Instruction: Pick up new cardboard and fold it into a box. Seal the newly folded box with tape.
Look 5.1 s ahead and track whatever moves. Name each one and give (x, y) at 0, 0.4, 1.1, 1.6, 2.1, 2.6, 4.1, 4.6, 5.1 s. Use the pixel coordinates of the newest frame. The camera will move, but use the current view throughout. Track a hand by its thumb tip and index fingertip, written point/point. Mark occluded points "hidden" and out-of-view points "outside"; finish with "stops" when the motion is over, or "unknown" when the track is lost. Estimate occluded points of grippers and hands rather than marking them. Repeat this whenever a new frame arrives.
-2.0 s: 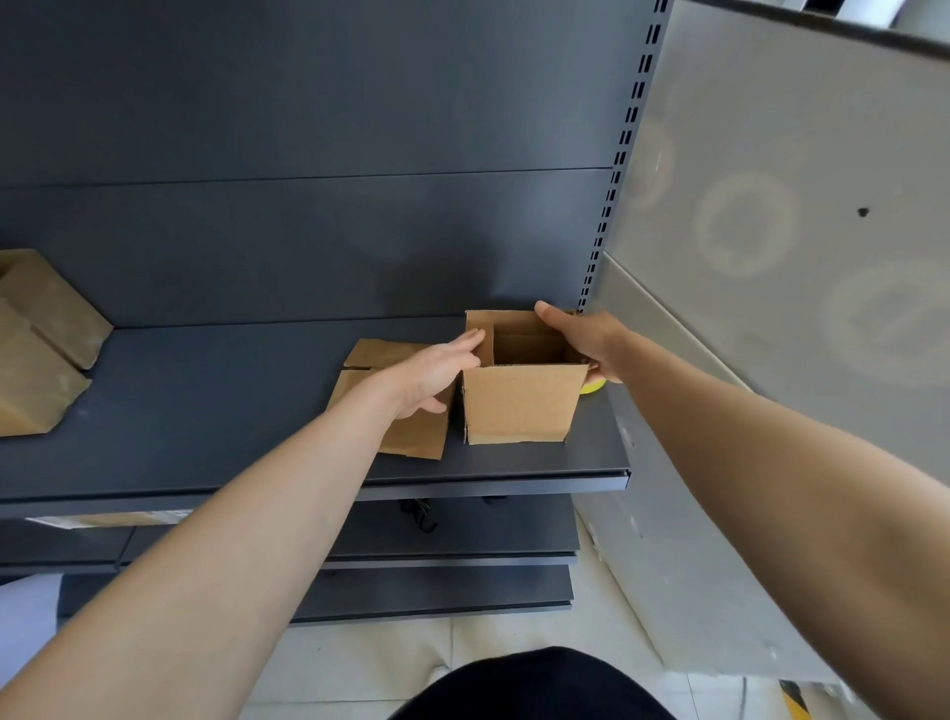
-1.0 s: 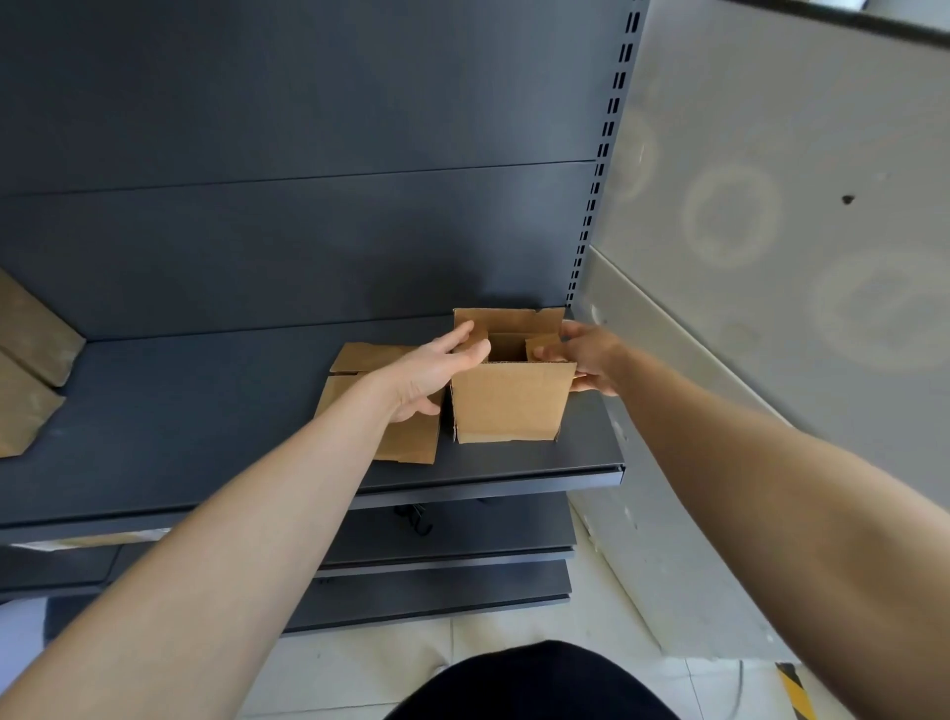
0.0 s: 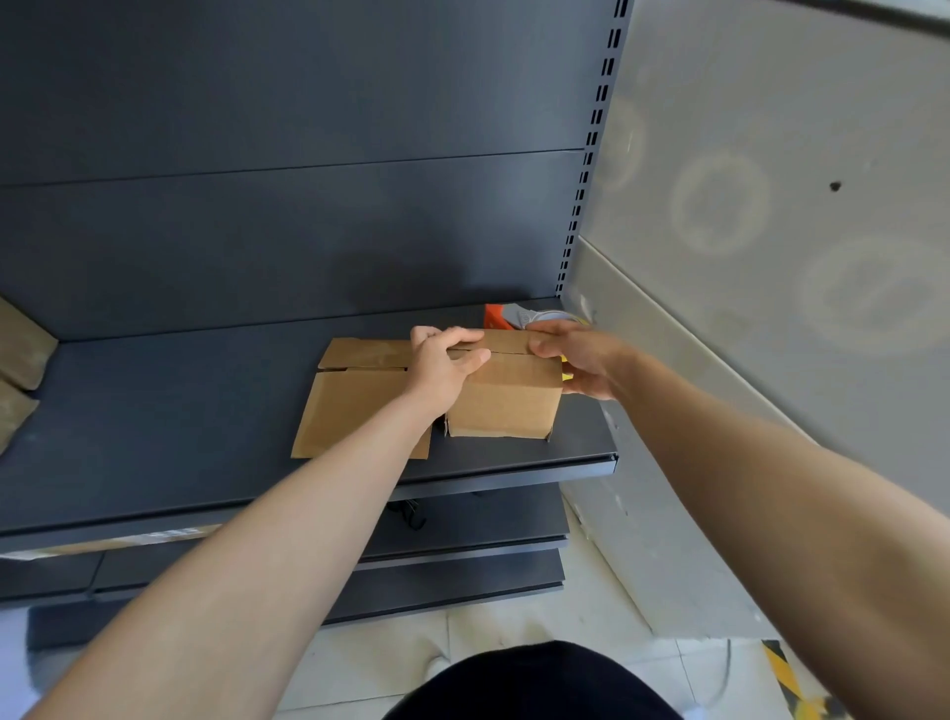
small brown cardboard box: (505, 384) (505, 383) (516, 376) (524, 370) (524, 370) (510, 383) (497, 397) stops
orange tape dispenser with yellow tape roll: (531, 327) (531, 327) (531, 327) (537, 333) (566, 276) (562, 300) (546, 316) (535, 315) (527, 316)
left hand: (486, 348)/(482, 334) (498, 338)/(498, 333) (488, 341)/(489, 321) (486, 342)/(492, 325) (486, 345)/(489, 330) (486, 344)/(486, 327) (437, 310)/(445, 326) (409, 318)/(421, 334) (434, 335)/(423, 360)
right hand: (527, 351)/(520, 332) (530, 355)/(519, 332) (528, 350)/(518, 333) (549, 353)/(549, 348) (585, 261)/(586, 269) (568, 250)/(568, 277) (529, 273)/(553, 295) (515, 287)/(537, 304) (502, 287)/(523, 301)

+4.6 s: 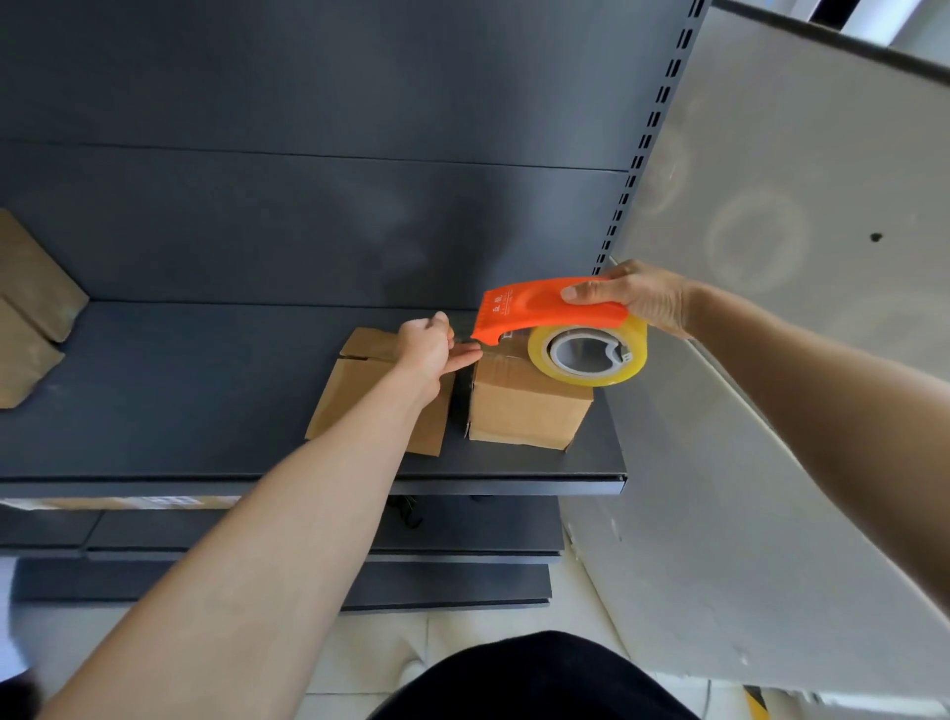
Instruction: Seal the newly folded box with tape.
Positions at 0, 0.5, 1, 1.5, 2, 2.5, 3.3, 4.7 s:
small brown cardboard box: (527, 396) (527, 396) (527, 396) (527, 396) (527, 396) (527, 396) (549, 385) (608, 386)
orange tape dispenser with yellow tape roll: (567, 327) (559, 327) (566, 327) (600, 339) (644, 353) (635, 350) (635, 353) (799, 375)
left hand: (440, 316)/(449, 333) (463, 335)/(446, 358) (471, 325)/(475, 338) (473, 323)/(466, 328) (474, 336)/(463, 341) (479, 340)/(461, 344) (502, 356)/(486, 391) (531, 326)/(540, 328)
right hand: (555, 297)/(569, 317) (538, 295)/(556, 312) (551, 290)/(568, 310) (583, 302)/(599, 323) (626, 316)/(648, 333) (608, 310)/(637, 330) (603, 309)/(633, 327) (784, 343)/(809, 366)

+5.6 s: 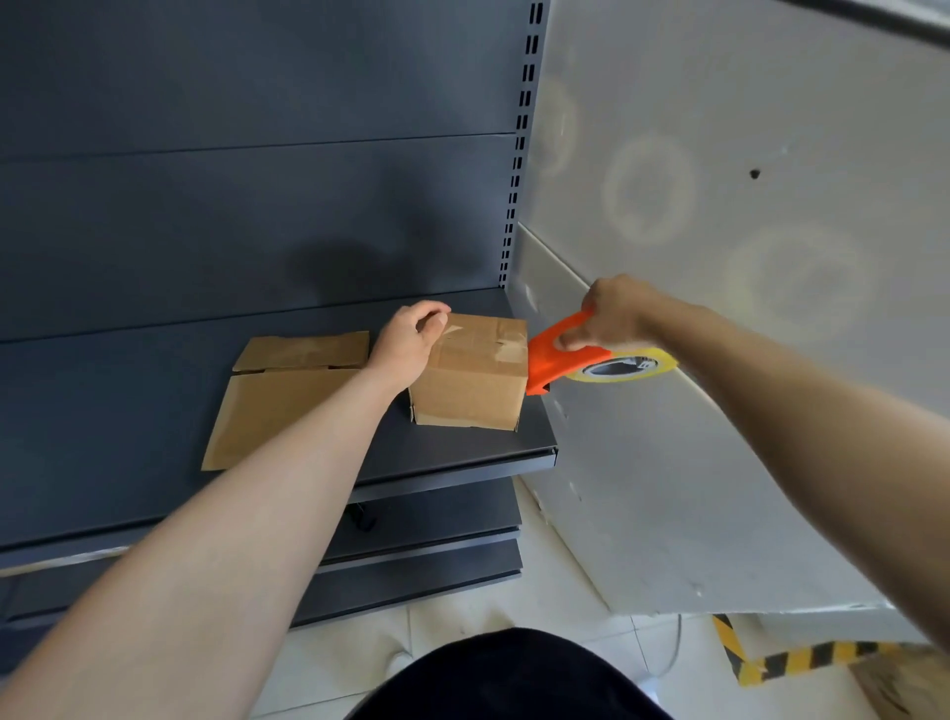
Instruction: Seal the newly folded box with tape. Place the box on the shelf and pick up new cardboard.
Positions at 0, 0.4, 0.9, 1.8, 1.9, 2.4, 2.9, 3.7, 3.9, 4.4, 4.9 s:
small brown cardboard box: (471, 371) (458, 370) (458, 375) (439, 359) (429, 330) (257, 298) outside outside stops
small brown cardboard box: (287, 398) (287, 398) (287, 398) (287, 398) (287, 398) (287, 398) (287, 398) (287, 398) (287, 398) (298, 402) (384, 354)
orange tape dispenser with yellow tape roll: (601, 353) (546, 317) (490, 331) stops
left hand: (441, 314)/(451, 313) (426, 317)/(431, 314) (440, 334)/(424, 306) (384, 310)/(381, 315) (370, 332)/(365, 293) (205, 340)/(175, 302) outside outside (80, 320)/(86, 311) (252, 402)/(234, 398) (313, 335)/(273, 341)
right hand: (557, 342)/(591, 333) (538, 308)/(561, 316) (491, 292)/(501, 320) (479, 311)/(482, 337) (480, 324)/(476, 324) (306, 237)/(310, 282) outside (6, 292)/(65, 303) (163, 305)/(199, 310) (329, 386)/(346, 383) (400, 326)/(383, 294)

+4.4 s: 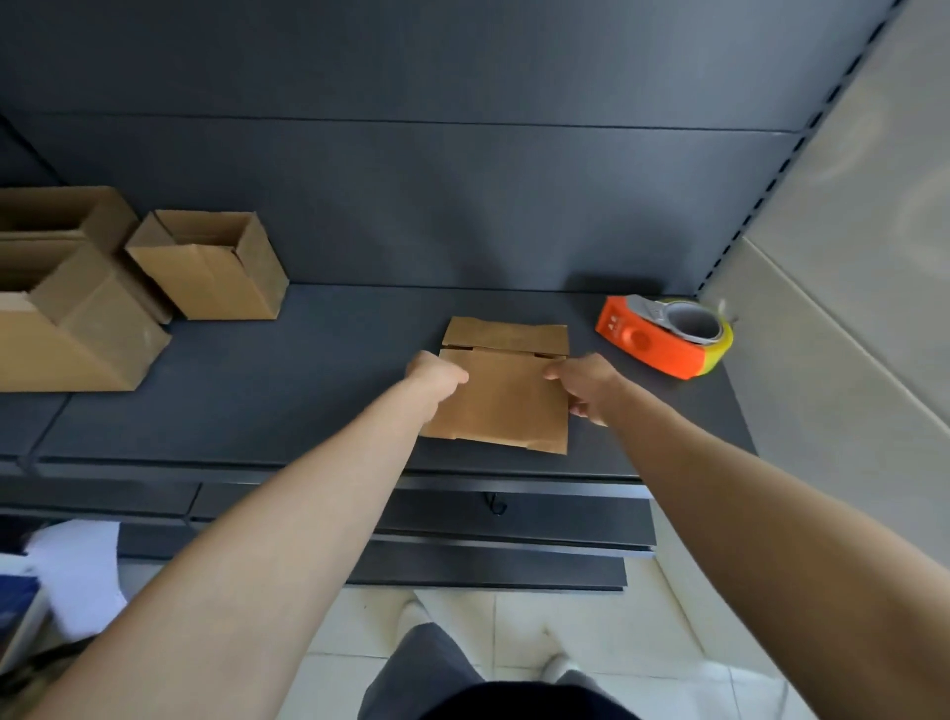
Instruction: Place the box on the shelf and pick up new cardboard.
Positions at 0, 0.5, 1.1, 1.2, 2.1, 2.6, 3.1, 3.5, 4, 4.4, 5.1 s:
small brown cardboard box: (502, 384) (619, 355) (633, 360) (635, 358) (647, 372) (648, 370) (647, 368) (649, 367) (650, 370) (659, 374) (654, 378)
left hand: (465, 376)/(440, 368) (557, 324)/(503, 321) (593, 286)/(546, 291) (597, 291)/(543, 290) (586, 304)/(594, 309) (604, 322)/(589, 323) (597, 337)/(602, 312) (597, 345)/(603, 308) (608, 326)/(613, 313) (674, 354)/(626, 323) (614, 349)/(571, 297)
right hand: (542, 374)/(549, 374) (653, 329)/(632, 293) (697, 308)/(690, 325) (705, 309)/(692, 325) (706, 301)/(688, 342) (693, 299)/(679, 338) (684, 304)/(677, 338) (690, 332)/(689, 347) (669, 351)/(664, 350) (675, 346)/(666, 349) (704, 286)/(677, 334)

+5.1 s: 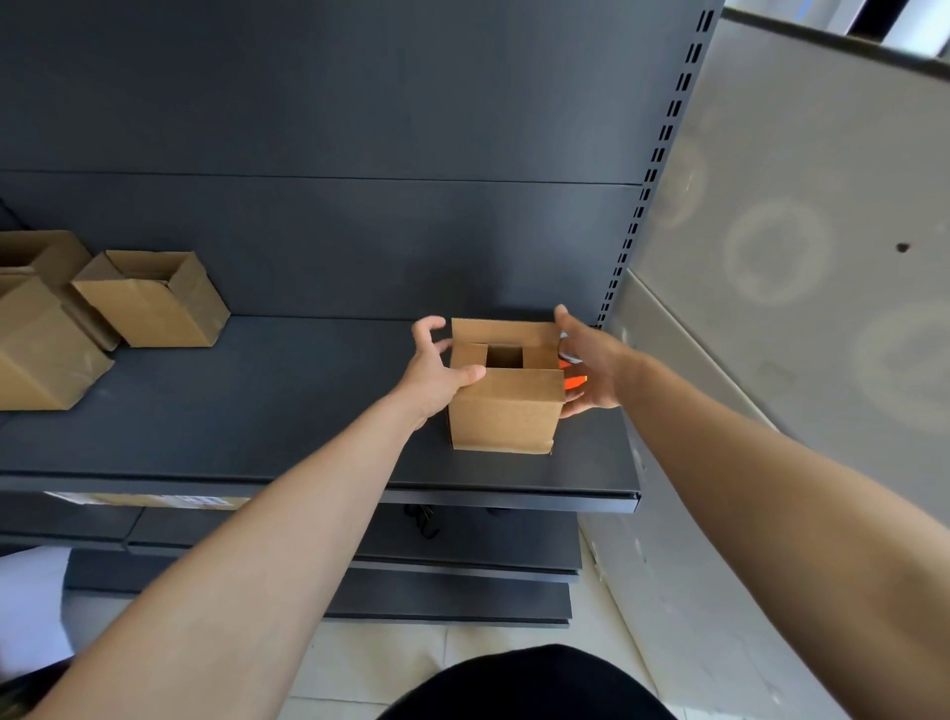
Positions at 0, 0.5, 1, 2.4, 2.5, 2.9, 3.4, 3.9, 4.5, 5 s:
orange tape dispenser with yellow tape roll: (572, 367) (572, 367) (562, 354) (555, 322) (554, 323) (556, 325) (560, 325) (568, 337) (557, 335) (568, 346)
left hand: (481, 366)/(447, 321) (484, 366)/(491, 358) (495, 358)/(485, 364) (465, 298)/(477, 329) (462, 282)/(490, 326) (481, 307)/(489, 313) (456, 295)/(492, 321) (477, 334)/(490, 342) (453, 319)/(456, 333) (460, 335)/(462, 333)
right hand: (554, 310)/(542, 353) (543, 369)/(535, 354) (571, 351)/(574, 345) (556, 269)/(559, 307) (554, 268)/(560, 306) (558, 270)/(564, 307) (561, 269)/(566, 305) (543, 289)/(579, 322) (539, 291)/(569, 317) (553, 305)/(584, 320)

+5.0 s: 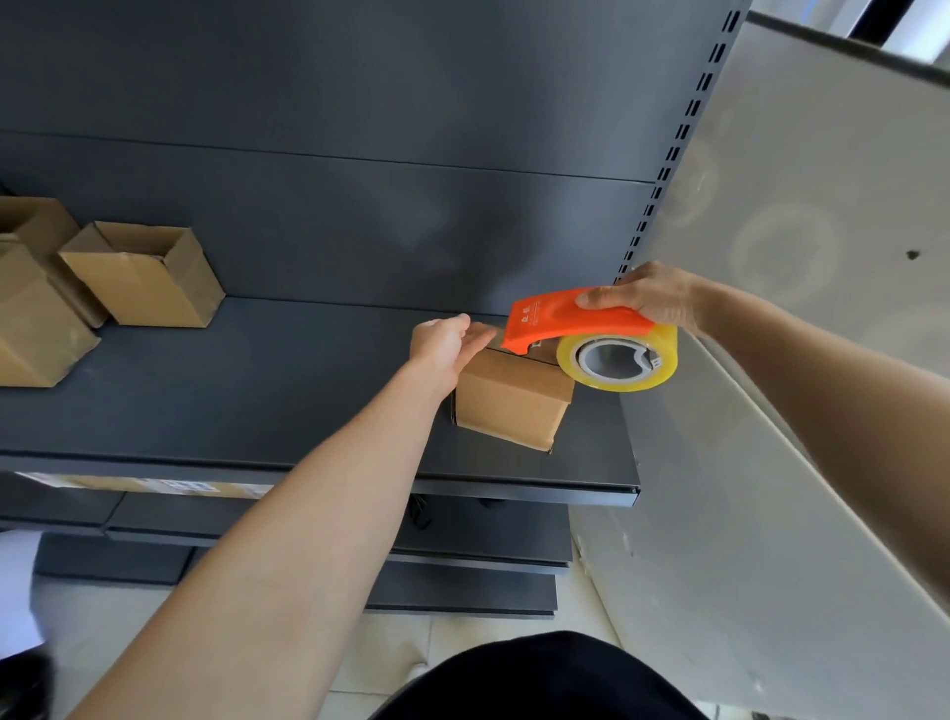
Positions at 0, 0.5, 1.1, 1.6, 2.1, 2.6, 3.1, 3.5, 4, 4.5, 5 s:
small brown cardboard box: (512, 390) (512, 390) (512, 390) (512, 390) (512, 390) (512, 394) (510, 395) (515, 396) (531, 400) (540, 395) (544, 395)
orange tape dispenser with yellow tape roll: (595, 337) (585, 331) (576, 335) (552, 330) (555, 331) (554, 333) (556, 334) (560, 336) (609, 345) (721, 383) (756, 429)
left hand: (470, 325)/(472, 323) (450, 312)/(454, 326) (454, 311)/(449, 314) (434, 320)/(427, 324) (460, 342)/(455, 358) (455, 372)/(437, 396) (481, 329)/(495, 324) (492, 335)/(499, 327) (503, 336)/(519, 331) (508, 333)/(525, 329) (512, 332)/(528, 328)
right hand: (570, 297)/(597, 314) (553, 292)/(593, 308) (539, 296)/(587, 307) (514, 291)/(565, 301) (516, 292)/(568, 306) (517, 291)/(567, 303) (518, 289)/(564, 303) (530, 288)/(564, 306) (591, 307)/(611, 319) (708, 357)/(714, 369) (740, 404)/(750, 413)

